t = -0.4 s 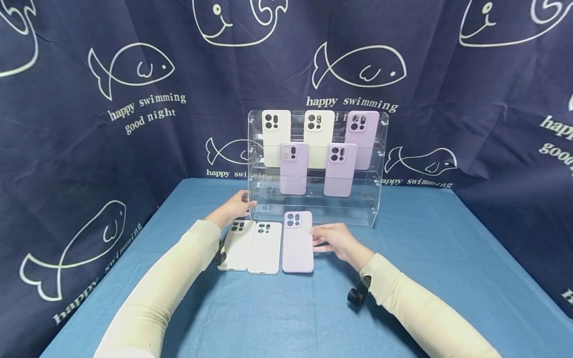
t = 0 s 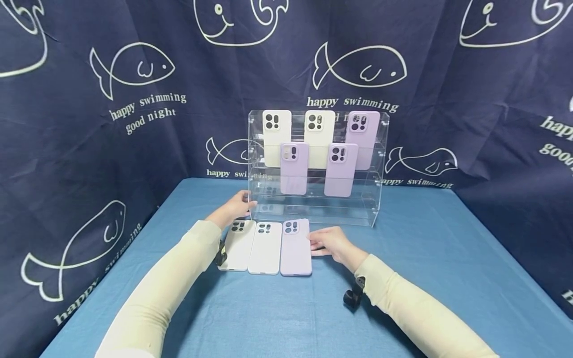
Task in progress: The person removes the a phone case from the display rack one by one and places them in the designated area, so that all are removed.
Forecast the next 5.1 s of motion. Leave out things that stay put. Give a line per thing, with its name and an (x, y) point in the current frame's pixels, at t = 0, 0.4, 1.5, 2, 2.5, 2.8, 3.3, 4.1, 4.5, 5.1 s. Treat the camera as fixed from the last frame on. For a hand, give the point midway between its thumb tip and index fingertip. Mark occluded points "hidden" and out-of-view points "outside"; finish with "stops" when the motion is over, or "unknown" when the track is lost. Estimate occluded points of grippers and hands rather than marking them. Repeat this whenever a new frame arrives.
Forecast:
right hand: (313, 238) (312, 241) (308, 242) (308, 243) (308, 243) (311, 241) (314, 228) (337, 182) (351, 165) (362, 160)

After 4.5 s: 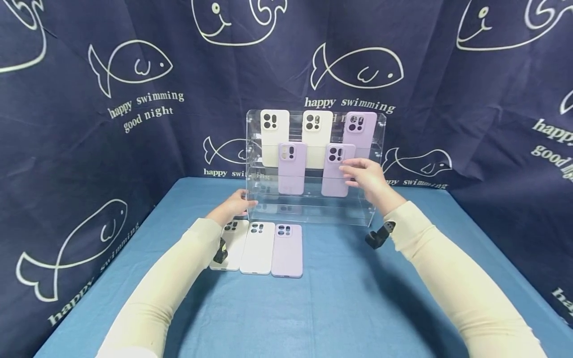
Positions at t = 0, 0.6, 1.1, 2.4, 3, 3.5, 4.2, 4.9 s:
purple phone case: (338, 170) (338, 170) (338, 171) (341, 153) (342, 147) (343, 165) (335, 196) (329, 217)
right hand: (348, 165) (359, 161) (355, 162) (360, 143) (362, 139) (363, 155) (352, 181) (344, 202)

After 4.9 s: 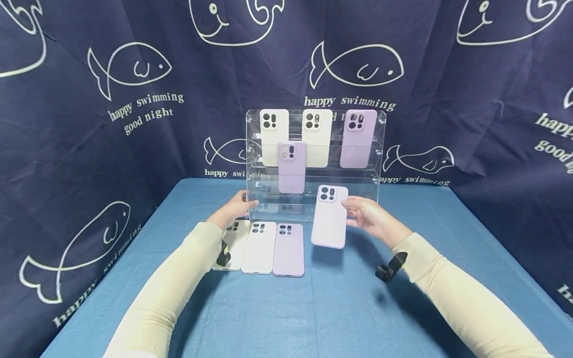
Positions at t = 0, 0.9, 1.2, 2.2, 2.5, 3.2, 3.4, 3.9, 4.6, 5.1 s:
purple phone case: (329, 216) (324, 240) (321, 244) (320, 249) stops
right hand: (345, 201) (335, 225) (334, 228) (334, 234) (334, 235) (332, 236) (332, 235) (332, 236) (334, 237) (334, 231)

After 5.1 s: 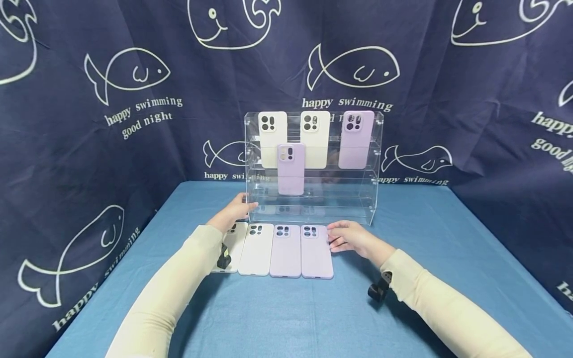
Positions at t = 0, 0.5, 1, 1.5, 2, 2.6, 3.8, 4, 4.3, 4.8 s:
right hand: (333, 232) (334, 231) (337, 227) (339, 213) (331, 192) (322, 170) (314, 158) (309, 162) stops

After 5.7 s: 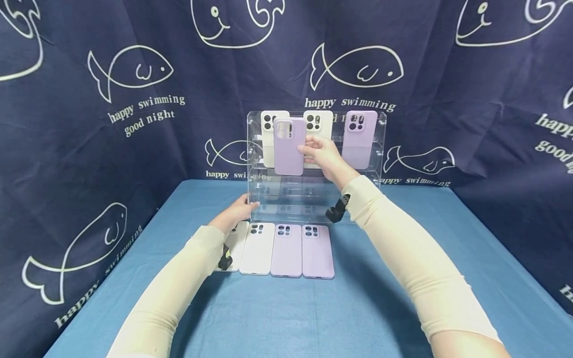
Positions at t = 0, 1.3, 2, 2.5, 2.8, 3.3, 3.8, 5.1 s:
purple phone case: (289, 146) (320, 172) (342, 198) (350, 218) (351, 227) (351, 241) (348, 250) (347, 252)
right hand: (303, 146) (336, 165) (357, 190) (363, 210) (365, 218) (363, 231) (361, 241) (361, 247)

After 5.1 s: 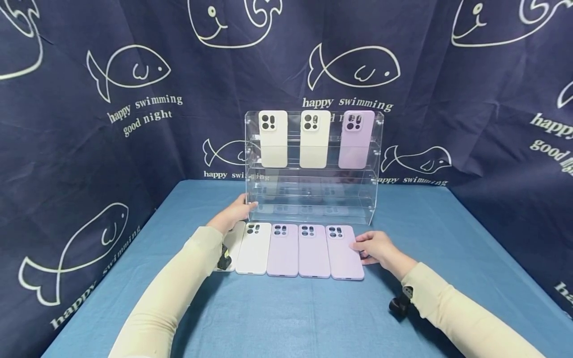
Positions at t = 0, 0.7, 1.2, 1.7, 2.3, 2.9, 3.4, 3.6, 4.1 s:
right hand: (360, 246) (361, 246) (360, 246) (360, 246) (362, 243) (364, 218) (367, 193) (370, 186) (372, 161)

